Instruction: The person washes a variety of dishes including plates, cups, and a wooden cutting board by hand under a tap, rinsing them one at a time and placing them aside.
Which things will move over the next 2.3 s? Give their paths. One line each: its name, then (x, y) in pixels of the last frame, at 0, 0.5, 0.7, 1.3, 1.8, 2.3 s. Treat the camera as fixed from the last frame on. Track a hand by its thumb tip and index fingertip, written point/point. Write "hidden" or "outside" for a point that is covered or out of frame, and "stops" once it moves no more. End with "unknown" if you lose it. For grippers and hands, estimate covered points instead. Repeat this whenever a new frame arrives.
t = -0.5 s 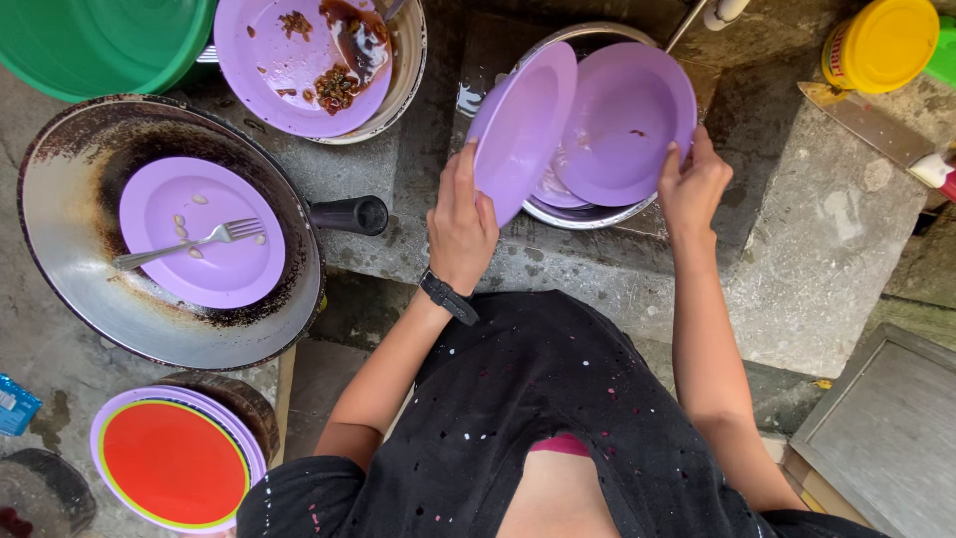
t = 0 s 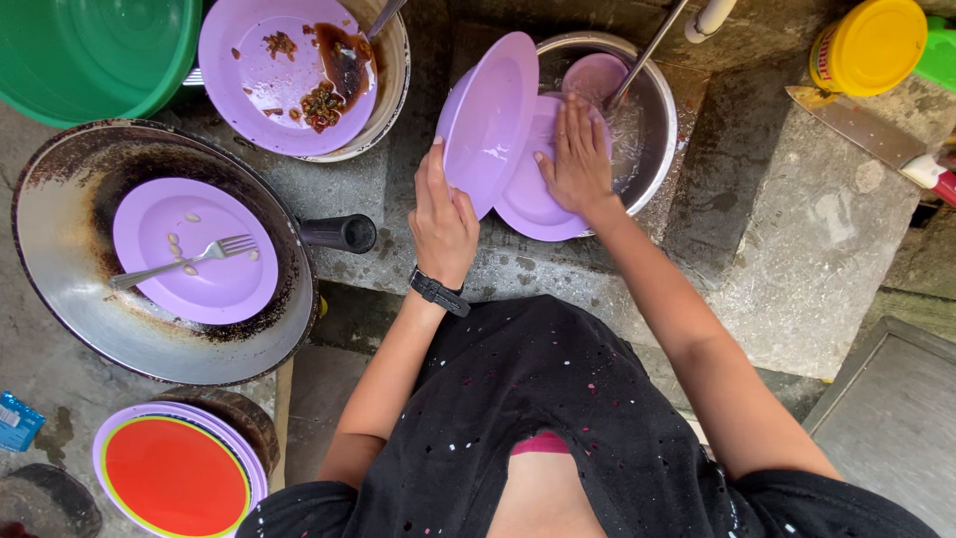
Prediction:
purple plastic plate: (487, 126) (483, 122) (482, 126) (476, 141) (487, 152) (525, 217)
purple plastic plate: (547, 167) (567, 136) (571, 138) (598, 94) (628, 93) (532, 154)
left hand: (453, 187)/(436, 137) (448, 184)/(430, 133) (445, 187)/(426, 136) (437, 205)/(401, 173) (440, 219)/(417, 204) (440, 273)/(426, 246)
right hand: (550, 139)/(571, 94) (586, 152)/(578, 100) (613, 141)/(639, 114) (657, 138)/(667, 145) (649, 164)/(664, 167) (608, 233)/(614, 215)

